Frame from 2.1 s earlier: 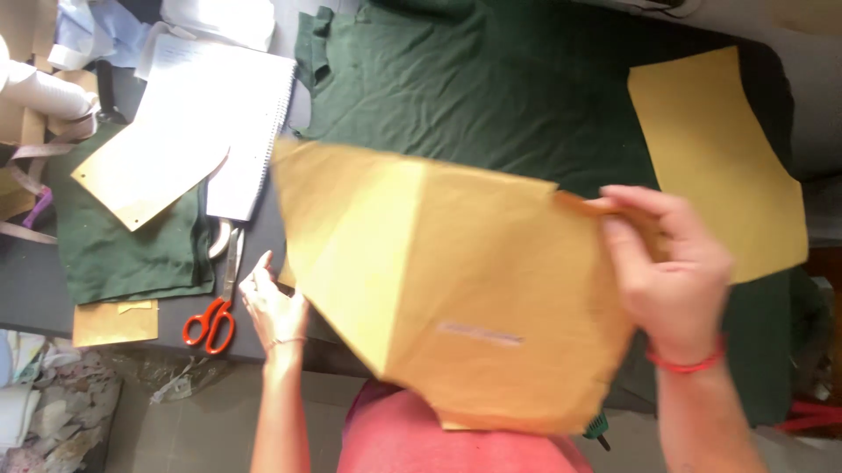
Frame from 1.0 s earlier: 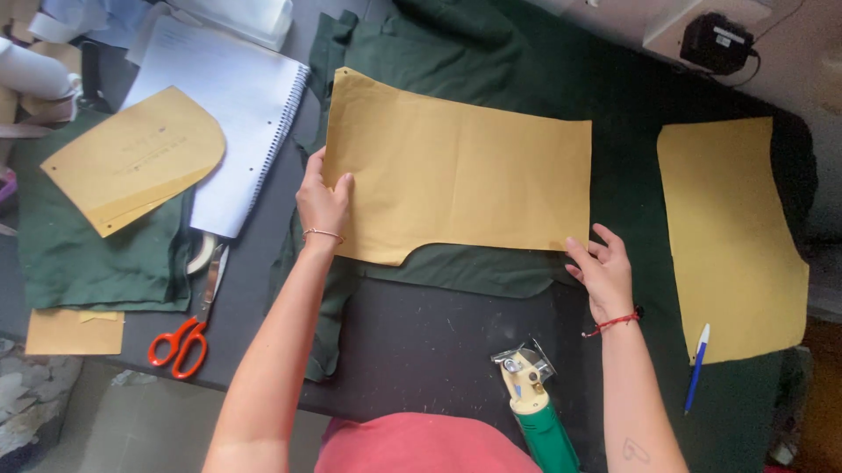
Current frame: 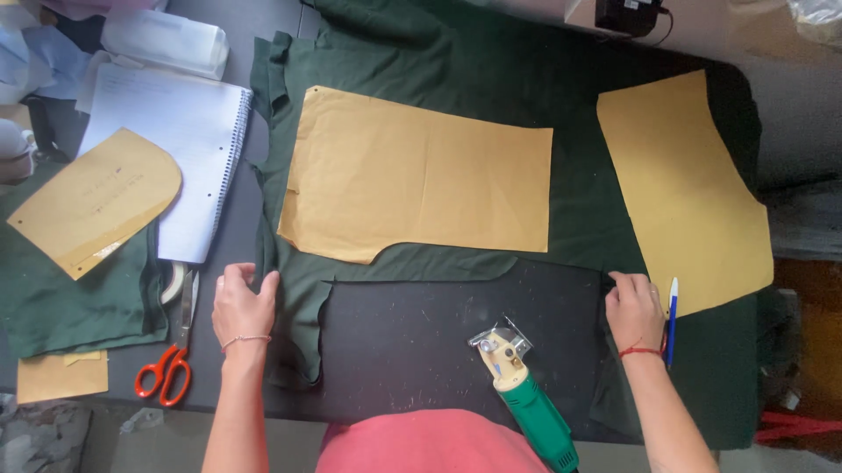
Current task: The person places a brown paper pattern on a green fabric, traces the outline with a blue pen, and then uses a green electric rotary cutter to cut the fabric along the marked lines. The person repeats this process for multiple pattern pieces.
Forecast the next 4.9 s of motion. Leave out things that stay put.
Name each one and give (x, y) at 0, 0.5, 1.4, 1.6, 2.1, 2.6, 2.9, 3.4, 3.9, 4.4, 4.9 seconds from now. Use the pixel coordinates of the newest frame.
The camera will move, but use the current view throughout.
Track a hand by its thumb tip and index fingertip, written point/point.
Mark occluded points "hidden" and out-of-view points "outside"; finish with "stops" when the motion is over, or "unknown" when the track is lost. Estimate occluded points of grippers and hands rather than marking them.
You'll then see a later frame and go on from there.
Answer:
large dark green fabric: (566, 184) (556, 202) (539, 146) (535, 149) (536, 158) (522, 158) (522, 132) (527, 190) (520, 190) (510, 143) (496, 149)
left hand: (278, 280)/(257, 278) (237, 360)/(225, 356) (334, 60)/(293, 47) (329, 69)/(300, 54) (289, 184)/(318, 178) (312, 195)/(302, 181) (282, 72)/(272, 71) (266, 235)/(281, 235) (257, 226)/(269, 220) outside outside
right hand: (618, 293)/(613, 277) (633, 348)/(622, 341) (609, 124)/(622, 112) (620, 156)/(630, 151) (615, 161)/(620, 148) (638, 157)/(658, 138) (643, 140)/(632, 128) (628, 170)/(622, 163) (623, 153)/(624, 150) (681, 59)/(684, 50) (634, 44)/(664, 29)

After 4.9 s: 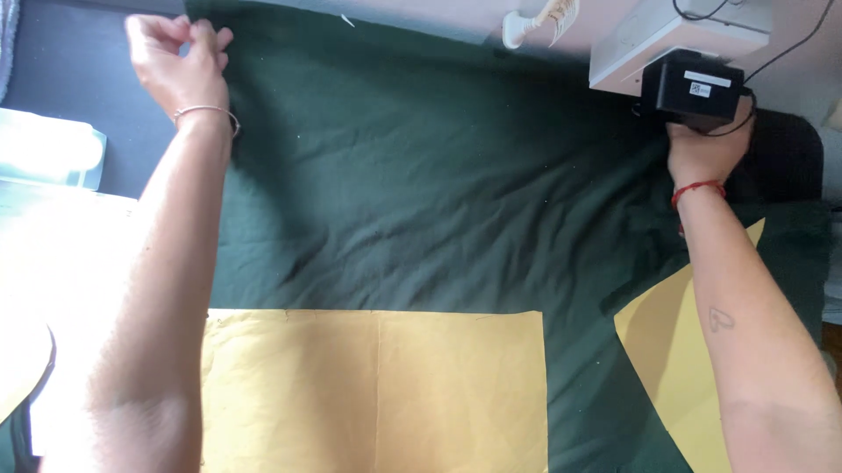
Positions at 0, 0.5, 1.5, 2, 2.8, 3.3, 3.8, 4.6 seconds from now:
brown paper trouser pattern, smooth: (684, 368) (684, 368) outside (393, 262) stops
large dark green fabric: (487, 243) (513, 263) (513, 263) (513, 263) (513, 263) (578, 337) (579, 339) (575, 288)
left hand: (203, 32)/(188, 39) (393, 355)/(419, 356) (302, 425)/(321, 376) (249, 301)/(240, 283) outside outside outside outside
right hand: (672, 108)/(717, 94) (611, 360)/(673, 295) outside outside/(669, 450) outside outside outside outside

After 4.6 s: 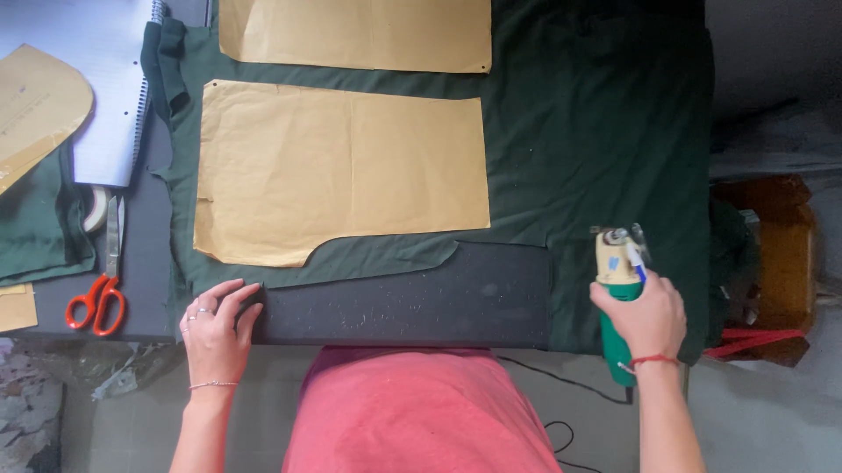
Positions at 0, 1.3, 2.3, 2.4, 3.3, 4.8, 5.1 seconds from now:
brown paper trouser pattern, creased: (342, 168) (327, 162) (317, 170) (319, 170) (322, 169) (312, 164) (312, 164)
blue pen with white cap: (639, 269) (467, 176) (453, 176) (458, 176) (467, 175) (22, 203) (16, 165)
green electric rotary cutter: (621, 300) (619, 256) stops
left hand: (257, 308)/(252, 291) (183, 242)/(172, 242) (177, 268)/(164, 273) (178, 266)/(165, 271) (182, 262)/(169, 265) (274, 240)/(254, 226) (273, 240)/(241, 214)
right hand: (589, 290)/(630, 286) (478, 194)/(489, 189) (463, 194)/(474, 191) (464, 193)/(475, 190) (467, 190)/(481, 187) (162, 235)/(161, 232) (166, 197)/(166, 194)

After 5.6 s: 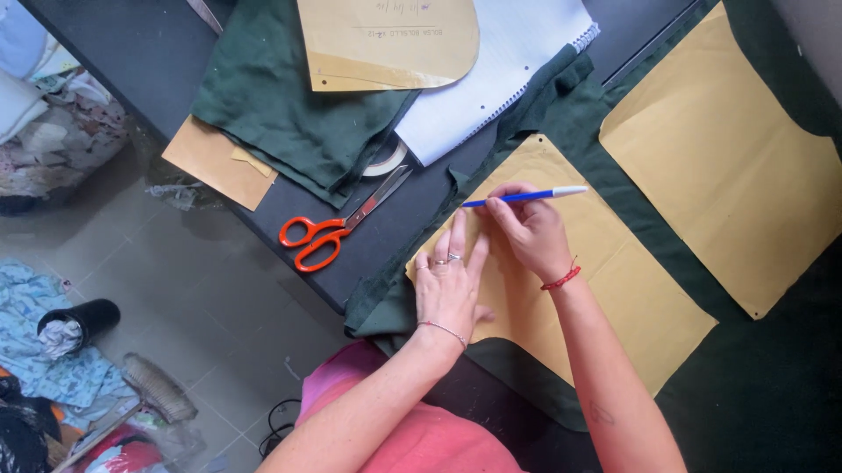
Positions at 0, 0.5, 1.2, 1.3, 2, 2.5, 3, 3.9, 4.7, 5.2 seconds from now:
blue pen with white cap: (522, 197) (600, 144) (688, 299) (724, 338) (715, 374) outside (572, 371) (526, 344) (606, 355) (694, 436)
left hand: (488, 317)/(485, 234) (504, 265)/(496, 229) (533, 251)/(549, 177) (533, 251)/(550, 177) (629, 388)/(702, 334) (642, 415)/(716, 344) (468, 287)/(474, 284) (411, 274)/(427, 284) (487, 336)/(463, 281) (485, 329)/(463, 278)
right hand: (491, 198)/(489, 194) (575, 134)/(573, 130) (675, 277)/(678, 272) (714, 317)/(717, 313) (738, 364)/(740, 355) outside/(666, 469) (553, 368)/(553, 357) (492, 358)/(484, 352) (576, 372)/(570, 361) (660, 435)/(658, 426)

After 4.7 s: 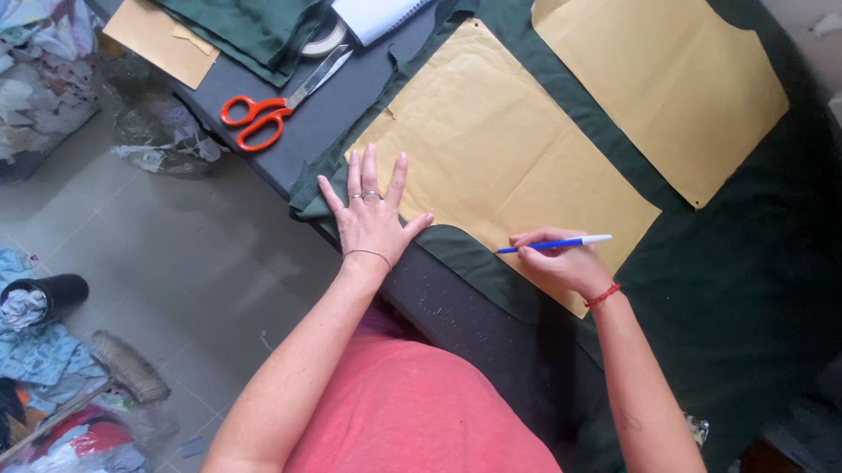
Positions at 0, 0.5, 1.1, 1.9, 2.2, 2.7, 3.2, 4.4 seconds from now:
brown paper trouser pattern, creased: (500, 164) (500, 164) (505, 173) (802, 310) (778, 305) stops
blue pen with white cap: (553, 244) (646, 330) (668, 371) stops
green electric rotary cutter: (697, 434) (697, 434) (697, 434) outside outside (614, 414) (616, 398) (629, 380)
left hand: (432, 219)/(405, 158) (432, 216)/(407, 160) (396, 137)/(378, 114) (710, 306)/(705, 281) (606, 308)/(618, 313) (551, 313)/(583, 324) (556, 318)/(575, 321) (560, 317)/(583, 315)
right hand: (520, 252)/(516, 245) (609, 323)/(609, 318) (659, 470)/outside outside outside/(564, 471) (571, 390)/(586, 393) (571, 370)/(594, 377) (584, 353)/(604, 364)

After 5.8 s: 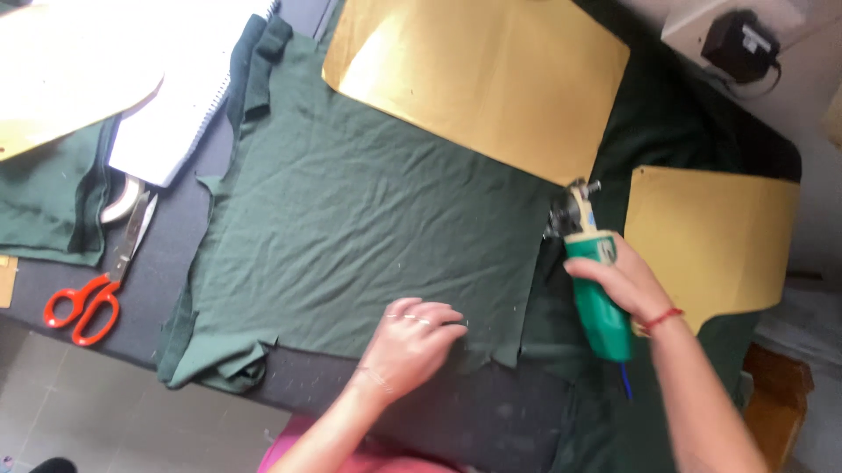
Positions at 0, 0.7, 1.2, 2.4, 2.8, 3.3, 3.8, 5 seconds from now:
green electric rotary cutter: (592, 269) (593, 203) (531, 179) (340, 100) (257, 72) (539, 312) (577, 359) (469, 322)
left hand: (443, 334)/(462, 332) (384, 306)/(404, 295) (380, 308)/(397, 298) (369, 314)/(377, 299) (373, 325)/(378, 305) (450, 380)/(456, 351) (489, 403)/(502, 381) (486, 404)/(498, 382)
right hand: (571, 266)/(584, 249) (601, 232)/(586, 197) (535, 208)/(526, 173) (341, 135)/(343, 86) (271, 119)/(260, 62) (536, 356)/(532, 296) (587, 399)/(573, 345) (475, 364)/(471, 310)

